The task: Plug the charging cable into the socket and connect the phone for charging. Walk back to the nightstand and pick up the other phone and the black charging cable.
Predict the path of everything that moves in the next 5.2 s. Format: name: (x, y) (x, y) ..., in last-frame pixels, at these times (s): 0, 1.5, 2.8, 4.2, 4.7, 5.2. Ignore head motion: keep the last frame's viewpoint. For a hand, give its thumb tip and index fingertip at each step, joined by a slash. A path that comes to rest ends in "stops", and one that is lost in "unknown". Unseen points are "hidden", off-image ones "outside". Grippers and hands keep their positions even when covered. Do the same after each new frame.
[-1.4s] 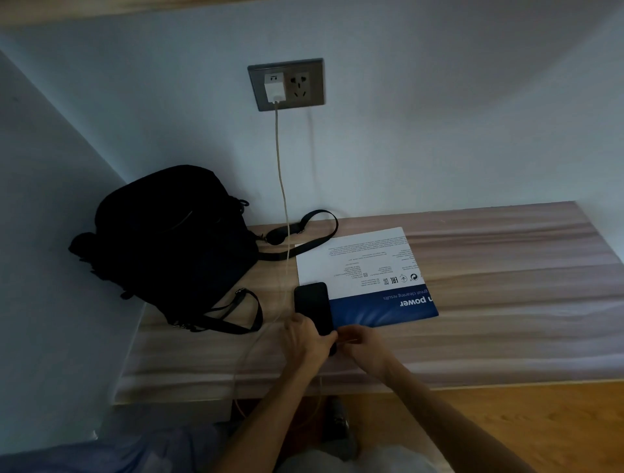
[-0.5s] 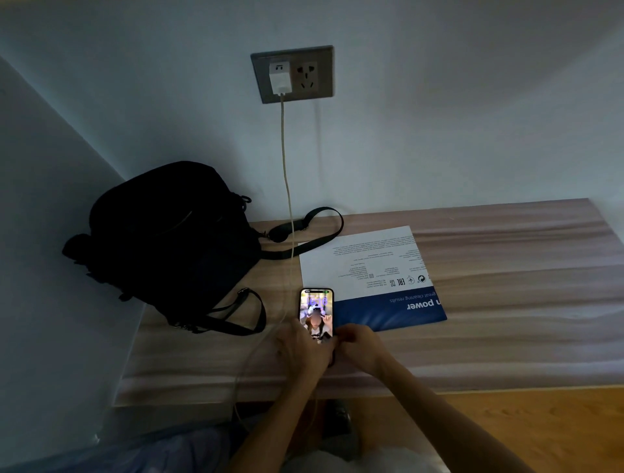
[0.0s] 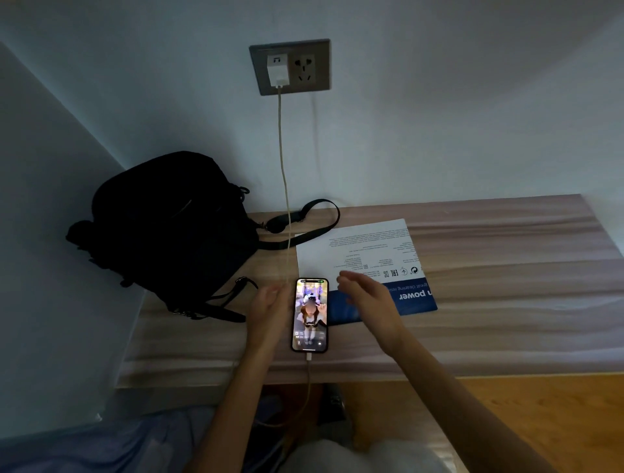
left hand: (287, 286)/(289, 288) outside unknown

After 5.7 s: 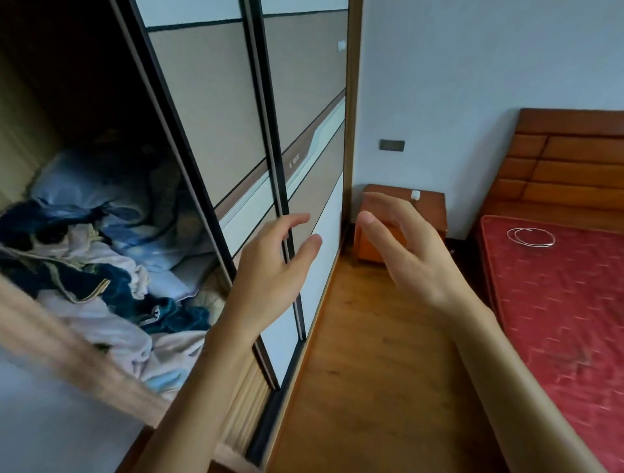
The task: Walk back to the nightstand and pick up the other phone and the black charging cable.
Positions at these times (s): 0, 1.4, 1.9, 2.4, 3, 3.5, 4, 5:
black charging cable with white adapter: (415, 197) (415, 197) (415, 197) (415, 197) (415, 197) (414, 203) (419, 173) (422, 141)
left hand: (316, 232)/(311, 211) (399, 101)/(397, 100) (398, 92)/(400, 94) (406, 125)/(407, 127) (406, 166)/(405, 170) (400, 181)/(400, 181) (407, 164)/(411, 163) (413, 145)/(421, 145)
right hand: (366, 212)/(364, 189) (421, 98)/(424, 96) (420, 91)/(422, 91) (421, 126)/(423, 128) (416, 182)/(418, 187) (411, 206)/(418, 208) (419, 175)/(417, 175) (436, 142)/(435, 144)

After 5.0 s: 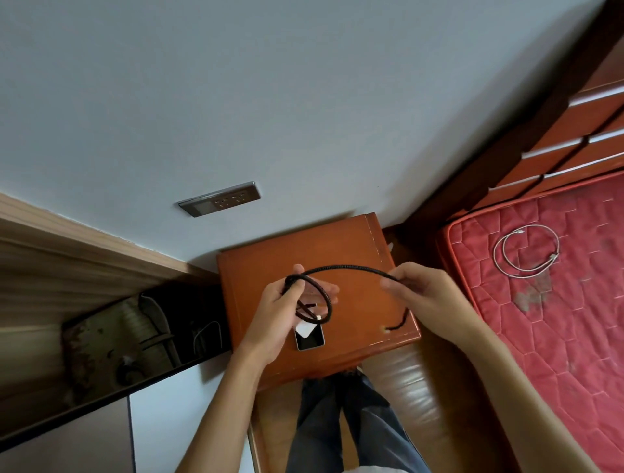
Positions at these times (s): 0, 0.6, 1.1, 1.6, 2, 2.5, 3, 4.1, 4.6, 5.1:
dark phone in gray case: (310, 336) (310, 336) (310, 336) (310, 336) (305, 307) (303, 319) (244, 325) hidden hidden hidden
black charging cable with white adapter: (330, 278) (316, 285) (321, 280) (331, 290) (330, 290) (330, 275) (290, 245) hidden hidden hidden
left hand: (300, 278)/(329, 288) (307, 262)/(323, 259) (268, 297)/(295, 300) (300, 313)/(294, 312) (327, 313)/(288, 304) (309, 301)/(294, 311) (244, 304)/(246, 304) unknown
right hand: (384, 282)/(380, 287) (325, 298)/(321, 321) (349, 295)/(344, 317) (348, 300)/(341, 318) (341, 300)/(336, 317) (336, 290)/(331, 304) (316, 260)/(295, 287) unknown

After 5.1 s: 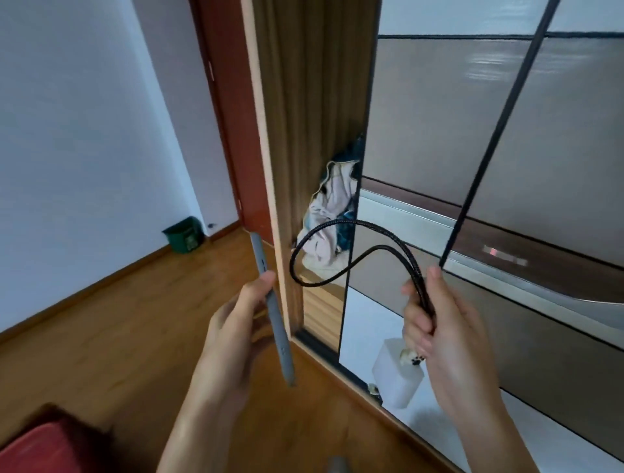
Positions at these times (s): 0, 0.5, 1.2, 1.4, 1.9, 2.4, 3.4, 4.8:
dark phone in gray case: (273, 308) (174, 204) outside outside outside outside outside hidden
black charging cable with white adapter: (395, 258) (241, 169) (48, 143) outside outside outside outside hidden
left hand: (271, 276)/(291, 285) (164, 182)/(178, 200) outside outside outside outside outside unknown
right hand: (433, 268)/(399, 296) (255, 177)/(240, 183) (58, 145)/(50, 159) outside outside outside outside unknown

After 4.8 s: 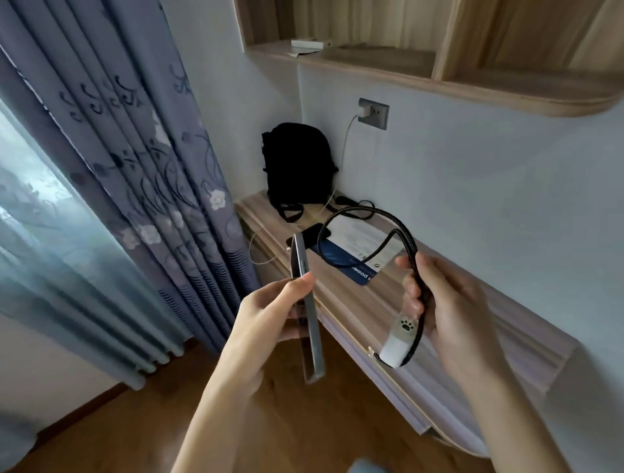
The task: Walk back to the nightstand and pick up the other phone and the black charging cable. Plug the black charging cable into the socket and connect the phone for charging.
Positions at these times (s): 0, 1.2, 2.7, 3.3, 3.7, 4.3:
dark phone in gray case: (306, 308) (333, 245) (332, 251) (326, 255) stops
black charging cable with white adapter: (400, 244) (397, 252) (396, 262) (402, 273) (398, 249) (371, 188)
left hand: (309, 280)/(316, 287) (350, 236)/(336, 237) (339, 254)/(329, 238) (372, 260)/(372, 257) (377, 259)/(393, 246) (381, 174)/(386, 166)
right hand: (416, 255)/(393, 265) (404, 251)/(393, 251) (337, 260)/(341, 257) (387, 286)/(405, 298) (393, 262)/(405, 263) (375, 169)/(387, 164)

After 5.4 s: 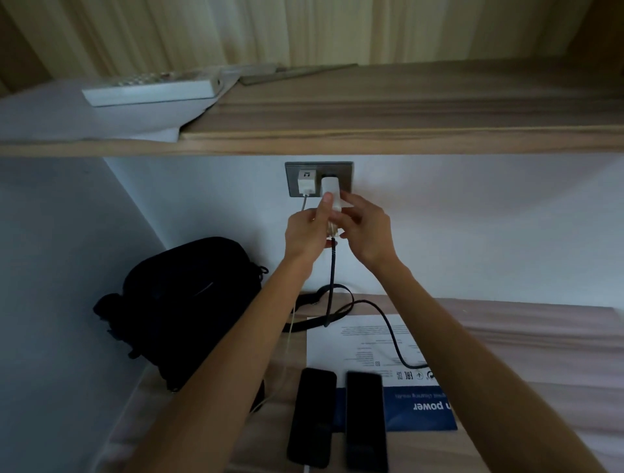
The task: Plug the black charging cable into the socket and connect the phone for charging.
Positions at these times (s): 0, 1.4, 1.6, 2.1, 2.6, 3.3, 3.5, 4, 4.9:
dark phone in gray case: (366, 421) (366, 421) (366, 421) (366, 421) (366, 421) (366, 421) (366, 421) (366, 408) (391, 403)
black charging cable with white adapter: (336, 302) (331, 304) (331, 306) (325, 307) (321, 301) (349, 304) (349, 312) (353, 310) (363, 314)
left hand: (329, 193)/(340, 217) (326, 185)/(335, 209) (321, 195)/(337, 213) (327, 186)/(331, 208) (319, 190)/(328, 202) (318, 312)/(325, 316) (352, 364)/(340, 360) (400, 431)/(356, 401) (406, 387)/(402, 405)
right hand: (334, 209)/(341, 193) (332, 196)/(344, 210) (330, 203)/(332, 196) (332, 196)/(342, 209) (326, 194)/(331, 195) (400, 314)/(395, 318) (448, 381)/(445, 388) outside/(513, 471) (450, 443)/(445, 440)

